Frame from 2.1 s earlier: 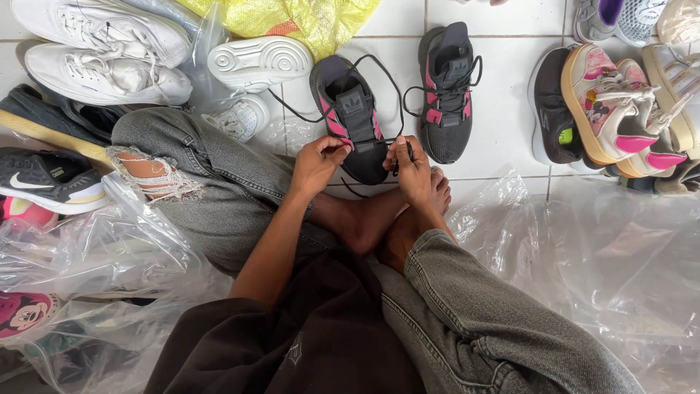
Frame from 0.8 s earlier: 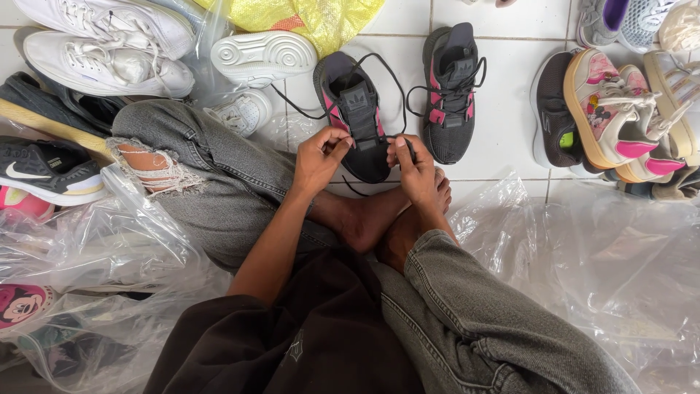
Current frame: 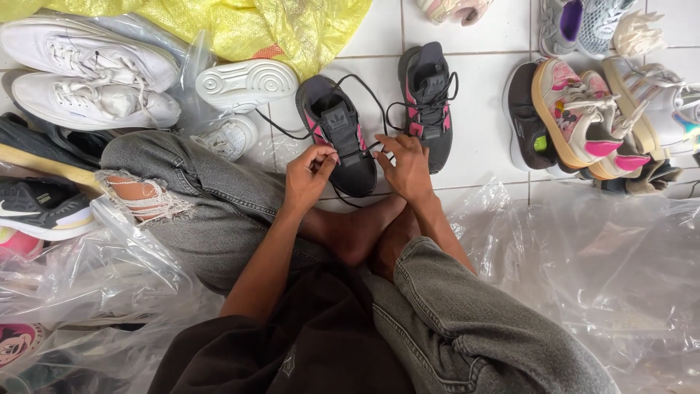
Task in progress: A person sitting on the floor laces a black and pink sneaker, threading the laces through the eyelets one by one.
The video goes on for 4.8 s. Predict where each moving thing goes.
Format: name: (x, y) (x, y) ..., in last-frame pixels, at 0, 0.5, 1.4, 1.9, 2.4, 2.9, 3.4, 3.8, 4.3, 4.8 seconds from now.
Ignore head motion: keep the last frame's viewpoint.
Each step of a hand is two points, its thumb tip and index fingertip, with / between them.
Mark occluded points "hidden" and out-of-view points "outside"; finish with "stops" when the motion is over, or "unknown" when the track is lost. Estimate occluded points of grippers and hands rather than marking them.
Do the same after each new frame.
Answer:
black shoelace: (366, 150) (361, 143) (368, 173) (392, 164) (396, 149) (403, 162) (394, 178) (383, 170) (373, 172) (365, 183)
left hand: (334, 157)/(336, 152) (336, 159)/(338, 155) (354, 176)/(361, 162) (390, 174)/(393, 174) (407, 175)/(415, 178) (415, 195)/(430, 193) (380, 203)/(378, 214) (375, 171)/(381, 164) (356, 159)/(366, 165) (374, 188)/(377, 197)
right hand: (378, 154)/(377, 138) (370, 138)/(369, 132) (378, 181)/(374, 155) (415, 155)/(402, 159) (379, 192)/(372, 180) (380, 183)/(384, 183) (415, 149)/(399, 145) (382, 176)/(376, 167) (387, 181)/(382, 175) (367, 178)/(362, 174)

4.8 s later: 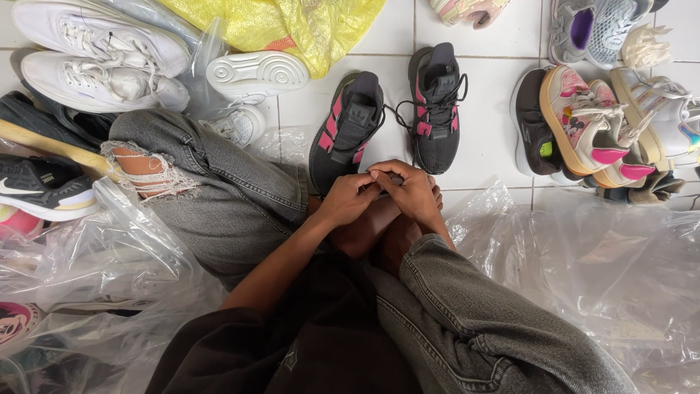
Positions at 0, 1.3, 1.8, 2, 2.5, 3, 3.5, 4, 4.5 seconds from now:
black shoelace: (370, 178) (359, 169) (361, 170) (362, 170) (363, 168) (363, 168) (363, 168) (363, 166) (358, 163)
left hand: (379, 184)/(381, 193) (346, 169)/(353, 160) (349, 170)/(361, 159) (350, 170)/(362, 158) (353, 170)/(363, 155) (354, 169)/(364, 153) (358, 168)/(368, 156) (357, 164)/(359, 162) (341, 156)/(343, 153)
right hand: (372, 174)/(368, 169) (365, 164)/(363, 159) (369, 161)/(367, 157) (369, 161)/(367, 157) (367, 161)/(365, 157) (368, 161)/(365, 156) (363, 163)/(369, 155) (366, 160)/(368, 158) (359, 168)/(367, 160)

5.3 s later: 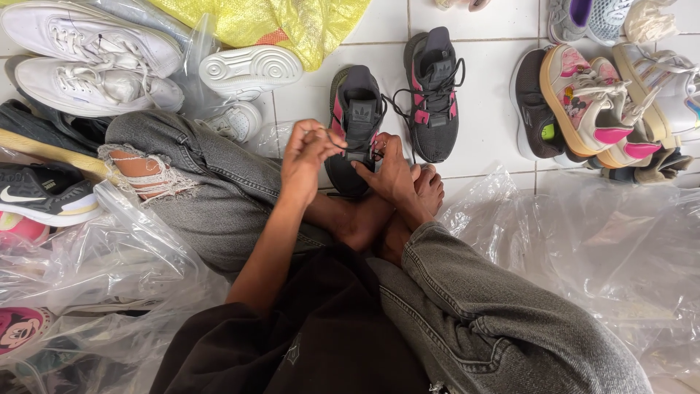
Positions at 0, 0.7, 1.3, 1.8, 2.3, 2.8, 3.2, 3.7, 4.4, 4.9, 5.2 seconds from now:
left hand: (319, 133)/(323, 129) (322, 140)/(326, 150) (344, 160)/(333, 157) (344, 153)/(341, 160) (312, 135)/(313, 149) (342, 171)/(332, 170) (336, 143)/(334, 159) (305, 127)/(304, 149) (330, 155)/(329, 157) (325, 153)/(322, 157) (319, 151)/(316, 155)
right hand: (360, 165)/(379, 143) (359, 164)/(379, 142) (374, 159)/(383, 134) (393, 152)/(393, 139) (395, 150)/(392, 138) (392, 150)/(384, 140) (382, 158)/(374, 146) (376, 162)/(367, 152) (370, 161)/(361, 154) stops

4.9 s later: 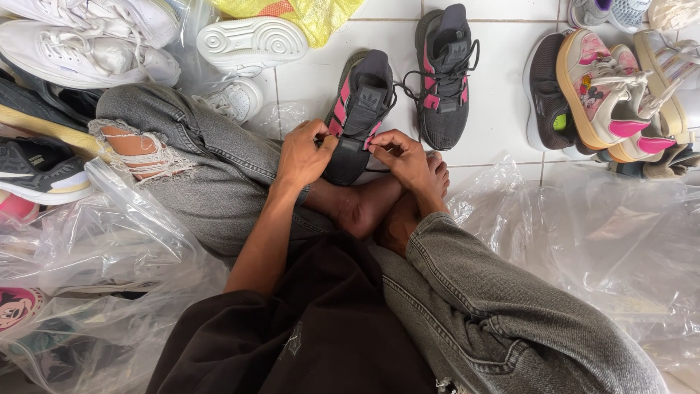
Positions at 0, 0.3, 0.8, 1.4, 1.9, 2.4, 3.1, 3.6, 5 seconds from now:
left hand: (329, 136)/(326, 140) (323, 133)/(320, 138) (312, 127)/(308, 133) (341, 132)/(339, 128) (334, 125)/(330, 130) (338, 125)/(335, 128) (334, 114)/(328, 132) (328, 106)/(322, 129) (323, 105)/(329, 101)
right hand: (370, 148)/(373, 140) (374, 148)/(373, 138) (371, 146)/(369, 135) (368, 151)/(360, 137) (369, 148)/(359, 138) (365, 149)/(359, 126) (376, 143)/(385, 121) (376, 140)/(378, 132) (390, 133)/(386, 138)

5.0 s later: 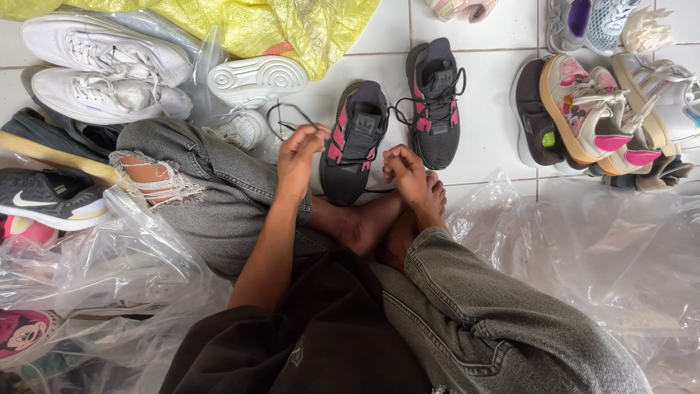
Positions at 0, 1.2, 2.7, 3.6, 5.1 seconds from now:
black shoelace: (352, 160) (341, 177) (360, 171) (343, 164) (344, 163)
left hand: (322, 132)/(327, 128) (246, 123)/(269, 114) (359, 174)/(362, 166) (330, 144)/(334, 138) (336, 144)/(339, 134)
right hand: (386, 155)/(382, 160) (376, 190)/(373, 190) (364, 173)/(362, 175) (359, 180)/(352, 152) (360, 181)/(353, 151)

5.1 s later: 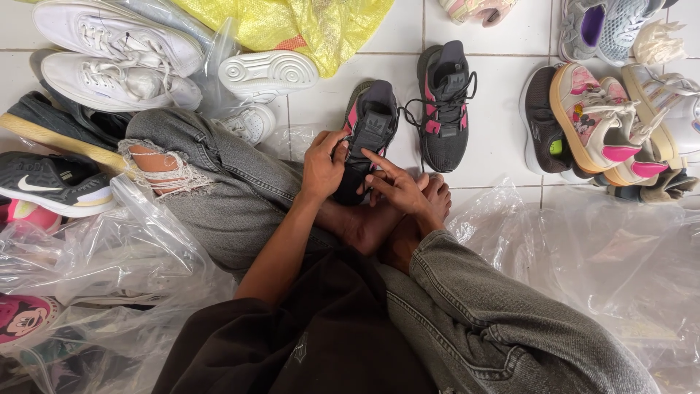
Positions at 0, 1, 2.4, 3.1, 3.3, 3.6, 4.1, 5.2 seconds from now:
black shoelace: (352, 161) (351, 158) (351, 149) (367, 161) (375, 161) (377, 158) (373, 169) (376, 166)
right hand: (368, 179)/(362, 149) (369, 179)/(362, 150) (353, 152)/(360, 149) (380, 172)/(379, 172) (394, 177)/(394, 176) (411, 176)/(408, 180) (424, 183)/(396, 168) (413, 165)/(418, 167)

